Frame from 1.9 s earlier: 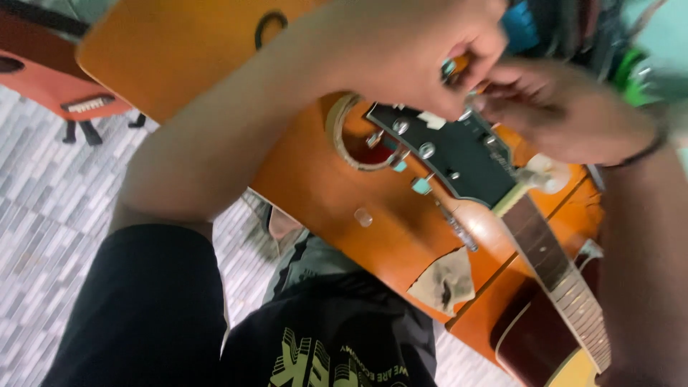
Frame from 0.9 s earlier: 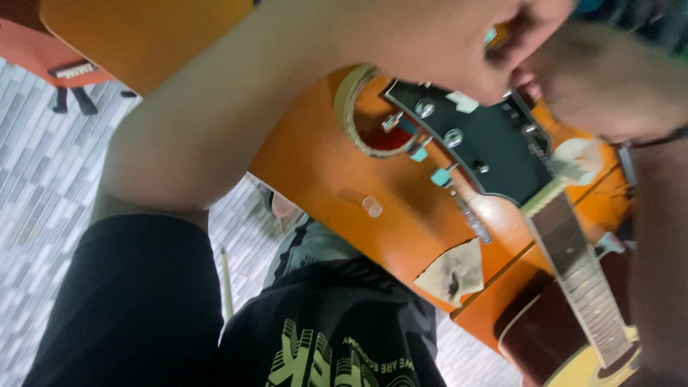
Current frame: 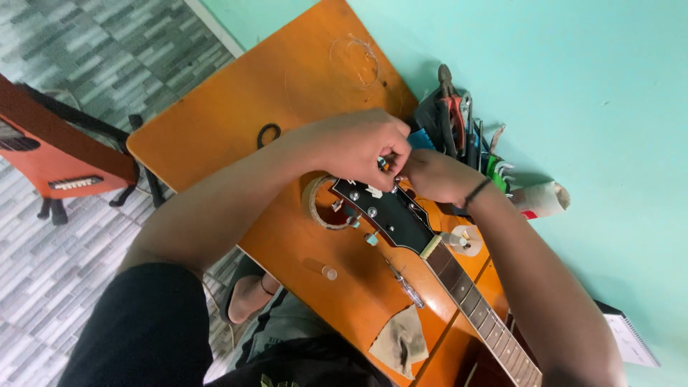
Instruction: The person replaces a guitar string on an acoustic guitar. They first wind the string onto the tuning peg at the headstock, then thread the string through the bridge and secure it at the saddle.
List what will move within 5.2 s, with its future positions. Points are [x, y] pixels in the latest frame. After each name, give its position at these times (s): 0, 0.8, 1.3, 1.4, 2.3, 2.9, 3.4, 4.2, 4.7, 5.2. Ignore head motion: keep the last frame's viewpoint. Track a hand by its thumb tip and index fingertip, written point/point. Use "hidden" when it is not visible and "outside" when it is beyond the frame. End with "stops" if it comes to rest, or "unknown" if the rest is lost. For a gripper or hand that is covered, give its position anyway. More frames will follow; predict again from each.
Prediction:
right hand: [401, 167]/[395, 172] [396, 188]/[400, 194] [403, 193]/[406, 199] [401, 185]/[404, 194] [406, 176]/[401, 182] [397, 175]/[387, 178] [398, 177]/[399, 185] [400, 176]/[390, 178] [398, 174]/[398, 181] [397, 174]/[403, 191]

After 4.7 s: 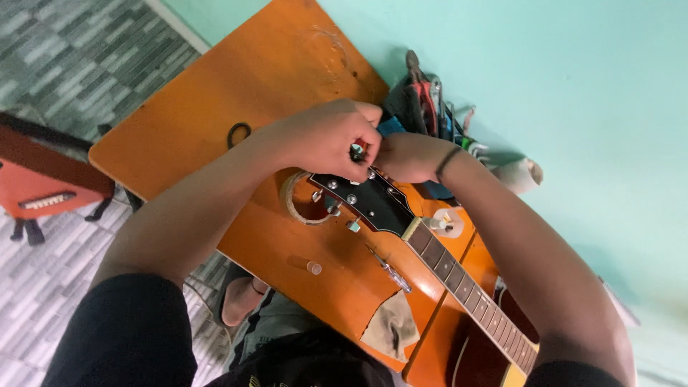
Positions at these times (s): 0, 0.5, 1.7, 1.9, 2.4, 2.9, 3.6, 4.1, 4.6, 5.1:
right hand: [377, 161]/[378, 169] [376, 161]/[383, 178] [370, 164]/[373, 175] [369, 162]/[365, 165] [377, 171]/[376, 164] [382, 165]/[377, 160] [373, 160]/[370, 165] [372, 157]/[378, 169] [369, 172]/[370, 174] [373, 164]/[363, 161]

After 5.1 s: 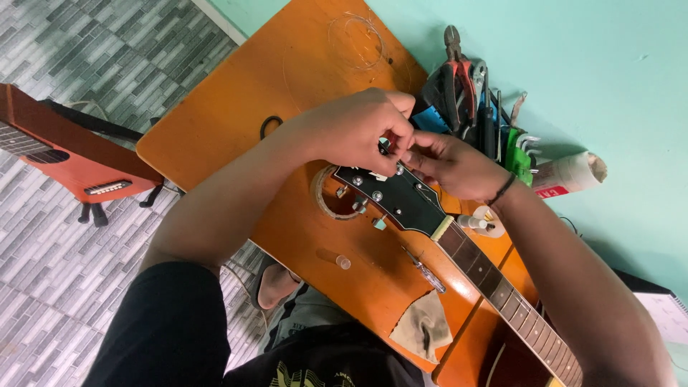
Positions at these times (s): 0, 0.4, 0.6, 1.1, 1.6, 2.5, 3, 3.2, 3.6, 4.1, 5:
left hand: [392, 163]/[386, 160] [395, 165]/[388, 161] [394, 167]/[387, 163] [388, 171]/[384, 164] [374, 165]/[372, 164] outside outside outside [419, 378]/[410, 384] outside [450, 276]/[449, 278]
right hand: [404, 159]/[393, 156] [391, 150]/[394, 162] [393, 164]/[405, 172] [401, 164]/[394, 175] [469, 304]/[481, 271] outside outside outside/[500, 386] outside outside outside

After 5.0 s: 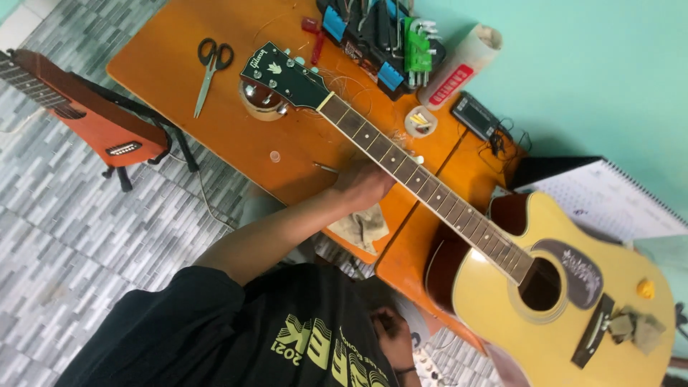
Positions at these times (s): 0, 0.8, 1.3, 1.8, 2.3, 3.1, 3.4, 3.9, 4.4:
small clear plastic cap: [275, 156] [275, 156] [290, 161] [408, 216] [412, 152] [416, 153] [446, 149] stops
small spray bottle with white nozzle: [414, 159] [414, 159] [414, 159] [414, 159] [414, 159] [411, 153] [436, 152] stops
coiled bronze guitar string: [353, 99] [353, 99] [353, 99] [353, 99] hidden hidden hidden [363, 132] [361, 153]
clear-handled tester screwdriver: [335, 171] [359, 186] [349, 177] stops
left hand: [387, 178]/[385, 180] [374, 188]/[374, 172] [296, 165]/[290, 152] [414, 232]/[401, 210] [386, 216]/[393, 186] [407, 217]/[406, 181] [382, 199]/[385, 177] [367, 162]/[364, 155] [347, 168]/[364, 162]
right hand: [375, 319]/[372, 318] [377, 297]/[377, 282] [366, 258]/[366, 249] [410, 218]/[415, 210] [421, 158]/[415, 141] [418, 162]/[410, 150] [434, 161]/[431, 146] [451, 179]/[461, 140] [423, 282]/[433, 266]

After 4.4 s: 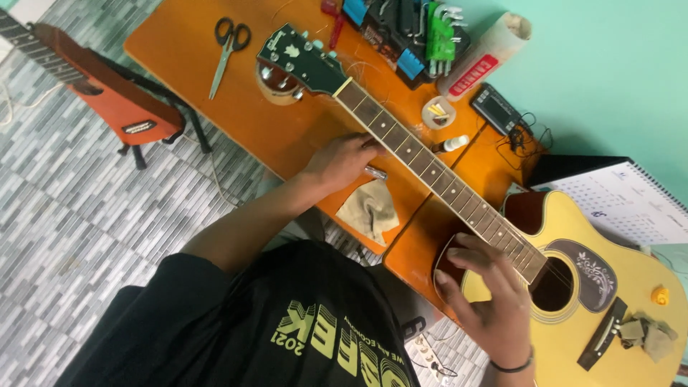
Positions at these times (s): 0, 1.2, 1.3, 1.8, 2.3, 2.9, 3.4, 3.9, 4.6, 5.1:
coiled bronze guitar string: [378, 142] [378, 214] [384, 218] [440, 227] [466, 241] [497, 224] [492, 215] [483, 212] [482, 209] [479, 205]
left hand: [364, 157]/[382, 151] [360, 206]/[356, 205] [374, 221]/[369, 220] [423, 217]/[434, 191] [459, 241]/[456, 237] [499, 222]/[504, 222] [486, 208]/[498, 208] [477, 200]/[494, 205] [469, 194]/[486, 202] [468, 190]/[485, 195]
right hand: [438, 276]/[449, 260] [391, 229]/[388, 225] [388, 222]/[388, 214] [428, 247]/[426, 236] [448, 252]/[453, 245] [473, 240]/[479, 236] [458, 232]/[464, 229] [452, 229]/[457, 229] [461, 222]/[466, 222] [460, 224]/[462, 226]

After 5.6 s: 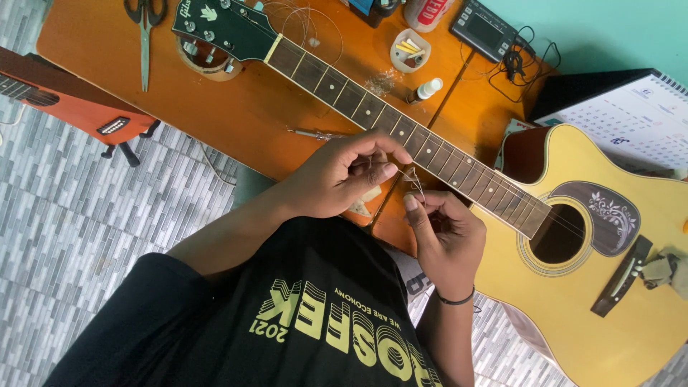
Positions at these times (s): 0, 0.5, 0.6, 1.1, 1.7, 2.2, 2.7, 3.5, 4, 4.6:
coiled bronze guitar string: [406, 181] [413, 190] [415, 189] [358, 196] [368, 157] [373, 165] [369, 174] [309, 138] [321, 163] [365, 169]
coiled thin silver guitar string: [312, 38] [312, 38] [312, 38] [312, 38] [312, 38] [306, 60] [298, 94] [277, 93] stops
left hand: [393, 167]/[408, 160] [405, 192]/[412, 185] [407, 193]/[417, 181] [349, 181]/[344, 186] [310, 112]/[307, 96] [312, 88]/[315, 80] [287, 121]/[284, 119] [271, 149]/[259, 119] [285, 167]/[292, 126] [325, 172]/[348, 160]
right hand: [411, 195]/[411, 203] [413, 196]/[414, 207] [416, 198]/[416, 211] [370, 210]/[367, 209] [391, 171]/[384, 165] [388, 192]/[401, 170] [379, 202]/[382, 192] [323, 138]/[317, 141] [342, 171]/[338, 167] [399, 180]/[386, 172]

